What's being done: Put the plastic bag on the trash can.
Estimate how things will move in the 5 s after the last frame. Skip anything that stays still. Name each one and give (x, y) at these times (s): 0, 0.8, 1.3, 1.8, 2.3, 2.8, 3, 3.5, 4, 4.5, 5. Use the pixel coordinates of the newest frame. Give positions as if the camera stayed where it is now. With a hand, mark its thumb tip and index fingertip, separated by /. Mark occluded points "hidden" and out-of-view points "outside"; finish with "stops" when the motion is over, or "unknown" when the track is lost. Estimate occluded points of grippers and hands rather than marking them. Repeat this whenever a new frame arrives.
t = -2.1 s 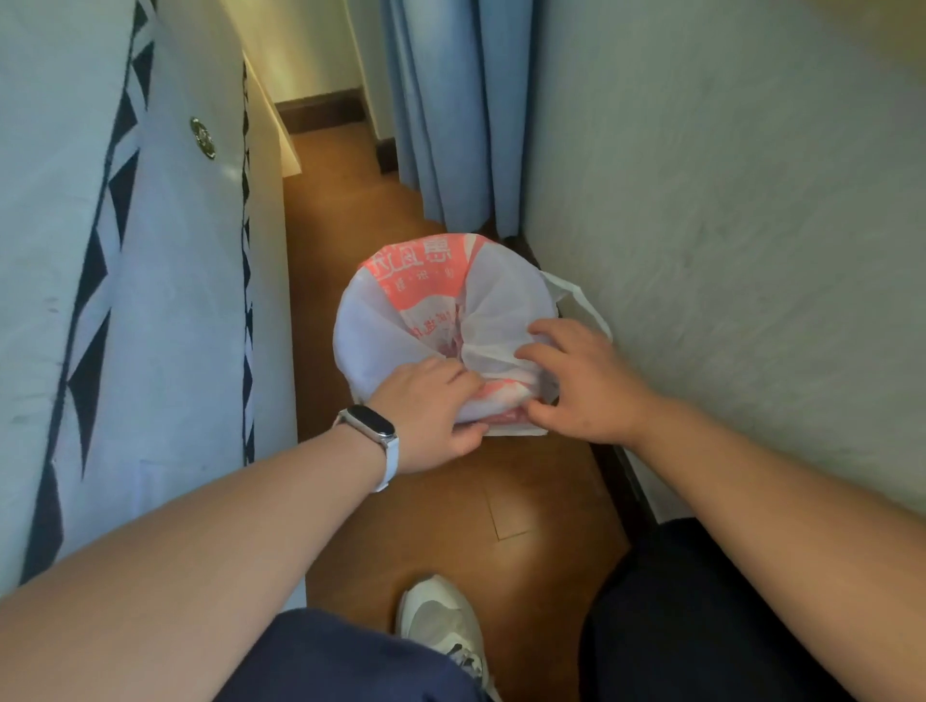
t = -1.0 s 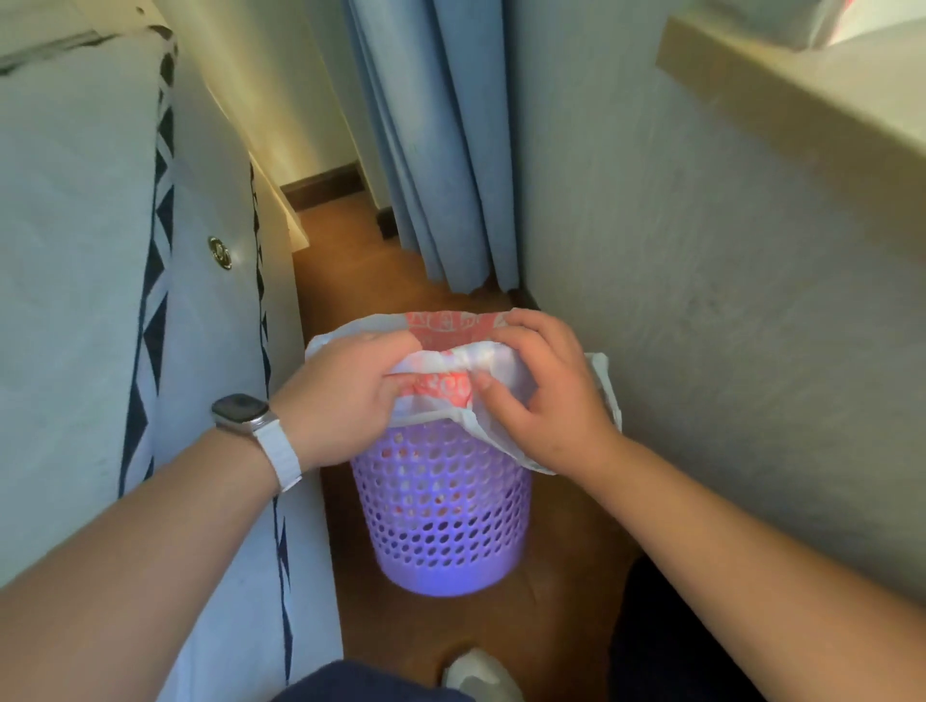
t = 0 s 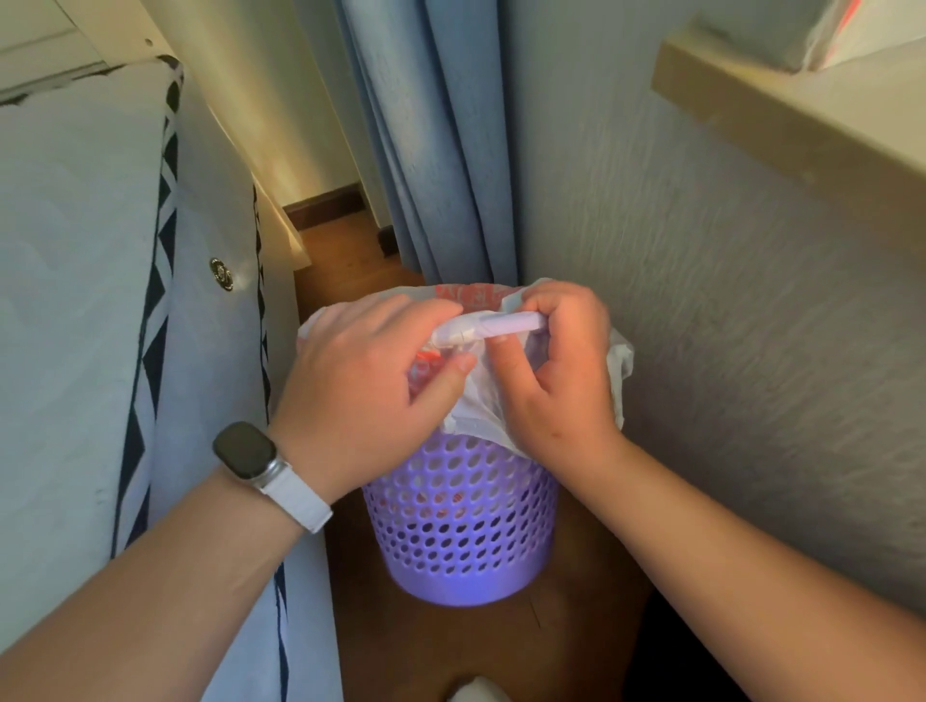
purple perforated trash can: (460, 492) (452, 496) (478, 486) (444, 484) (472, 469) (452, 493) (465, 485) (456, 497) (472, 491) (454, 491) (473, 476)
white plastic bag with red print: (477, 355) (462, 351) (473, 335) (464, 324) (479, 310) (472, 328) (479, 327) (468, 332) (470, 331) (471, 330) (474, 321)
left hand: (466, 348)/(458, 313) (424, 311)/(411, 339) (455, 336)/(445, 293) (418, 312)/(413, 328) (476, 335)/(462, 306) (416, 306)/(408, 327) (422, 311)/(418, 330) (445, 325)/(446, 325) (437, 319)/(434, 330) (448, 325)/(437, 334) (424, 319)/(425, 318)
right hand: (501, 321)/(517, 318) (503, 328)/(513, 293) (523, 311)/(540, 297) (511, 321)/(519, 292) (507, 320)/(527, 306) (522, 318)/(528, 298) (536, 315)/(542, 314) (485, 333)/(502, 318) (523, 323)/(535, 317) (489, 338)/(505, 317) (533, 317)/(547, 316)

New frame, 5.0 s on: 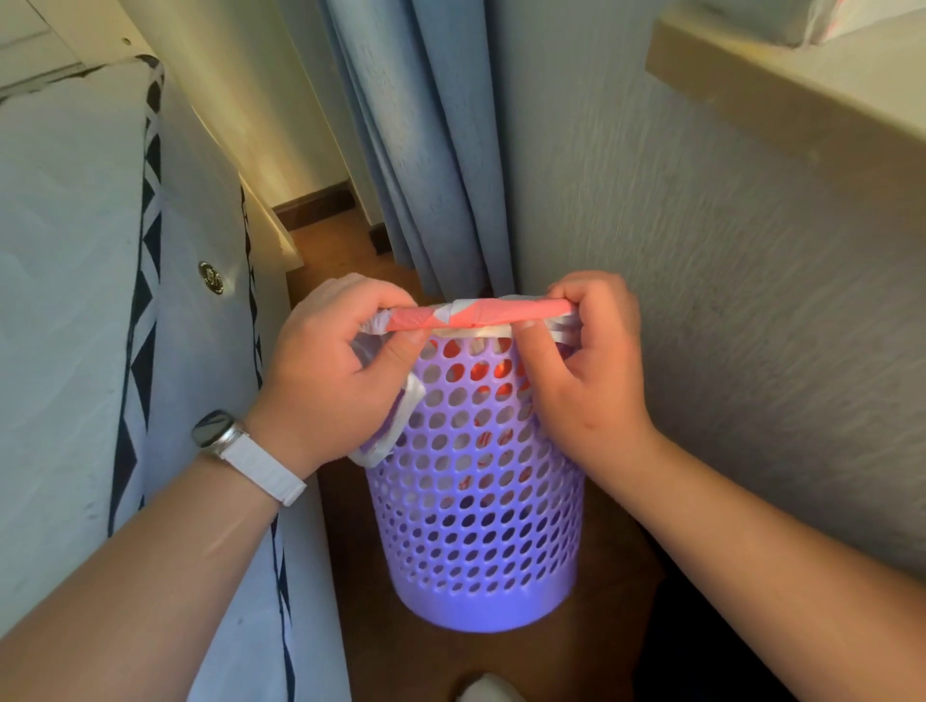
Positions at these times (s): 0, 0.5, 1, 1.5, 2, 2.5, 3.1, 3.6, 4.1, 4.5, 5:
purple perforated trash can: (475, 475) (469, 491) (482, 472) (462, 476) (485, 468) (485, 487) (484, 466) (482, 491) (491, 474) (476, 496) (470, 467)
white plastic bag with red print: (470, 316) (466, 323) (475, 317) (473, 317) (477, 308) (482, 315) (485, 310) (486, 327) (484, 333) (488, 328) (476, 324)
left hand: (419, 316)/(419, 314) (451, 325)/(444, 324) (443, 326)/(437, 308) (424, 315)/(424, 321) (419, 309)/(424, 316) (471, 321)/(460, 304) (422, 311)/(413, 329) (459, 327)/(460, 327) (426, 315)/(429, 325) (481, 338)/(477, 310) (433, 310)/(429, 327)
right hand: (530, 309)/(545, 308) (494, 323)/(513, 309) (532, 311)/(542, 302) (513, 316)/(527, 283) (522, 301)/(535, 273) (506, 314)/(528, 305) (538, 302)/(542, 283) (496, 326)/(515, 311) (537, 299)/(547, 294) (505, 324)/(518, 317) (506, 322)/(515, 290)

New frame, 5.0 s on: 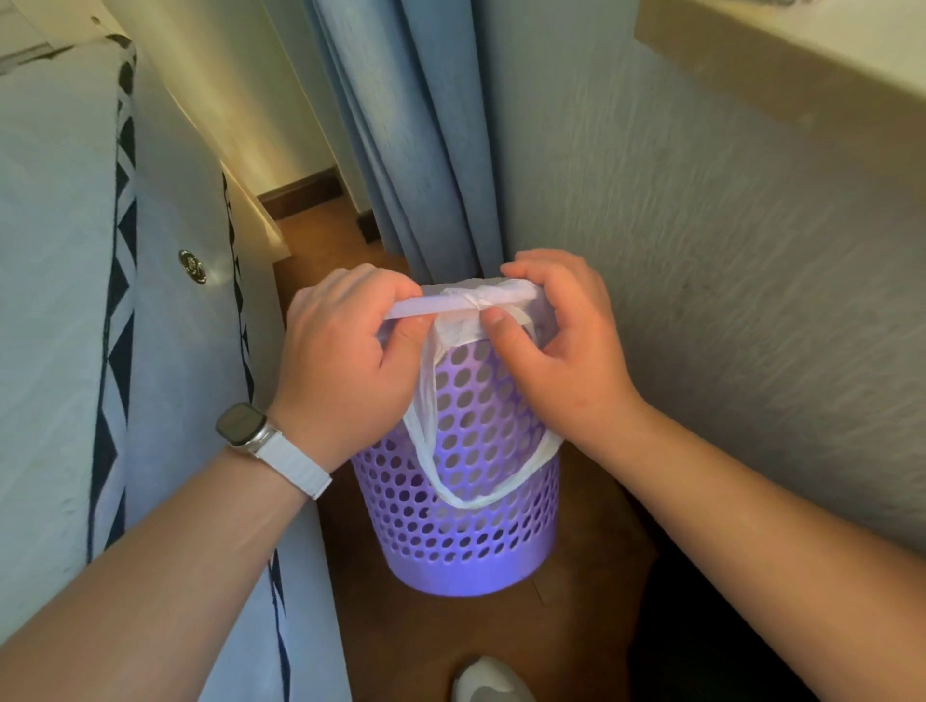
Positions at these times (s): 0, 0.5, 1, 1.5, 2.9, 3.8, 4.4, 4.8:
purple perforated trash can: (460, 452) (469, 466) (447, 446) (471, 469) (453, 459) (448, 464) (476, 472) (458, 455)
white plastic bag with red print: (463, 307) (478, 299) (457, 294) (480, 307) (457, 307) (463, 307) (482, 305) (471, 310)
left hand: (418, 292)/(415, 310) (459, 306)/(449, 284) (392, 281)/(388, 298) (463, 310)/(463, 271) (404, 289)/(407, 302) (421, 301)/(421, 309) (471, 311)/(455, 292) (432, 312)/(425, 321)
right hand: (494, 304)/(503, 271) (492, 297)/(512, 292) (507, 297)/(518, 279) (491, 306)/(508, 298) (501, 302)/(506, 274) (474, 317)/(492, 288) (494, 311)/(518, 297) (477, 318)/(508, 283)

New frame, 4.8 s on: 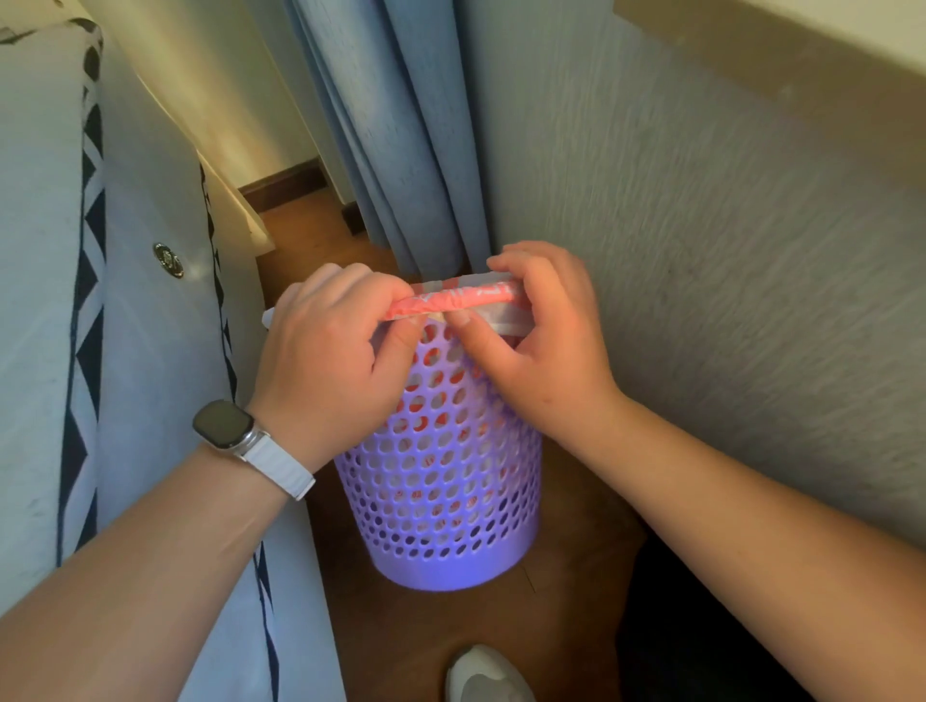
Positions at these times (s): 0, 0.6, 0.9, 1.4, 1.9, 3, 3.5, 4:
purple perforated trash can: (441, 446) (461, 428) (470, 434) (456, 454) (452, 434) (464, 452) (454, 455) (448, 441)
white plastic bag with red print: (451, 298) (451, 285) (456, 284) (456, 293) (447, 289) (459, 300) (451, 305) (437, 320)
left hand: (411, 300)/(405, 310) (392, 294)/(388, 307) (391, 289)/(387, 300) (430, 299)/(429, 286) (392, 291)/(388, 296) (414, 294)/(412, 292) (427, 306)/(419, 307) (401, 360)/(396, 360)
right hand: (459, 306)/(490, 270) (506, 275)/(507, 255) (517, 268)/(521, 267) (468, 293)/(482, 281) (492, 284)/(503, 281) (491, 290)/(515, 293) (462, 309)/(479, 296) (471, 356)/(472, 351)

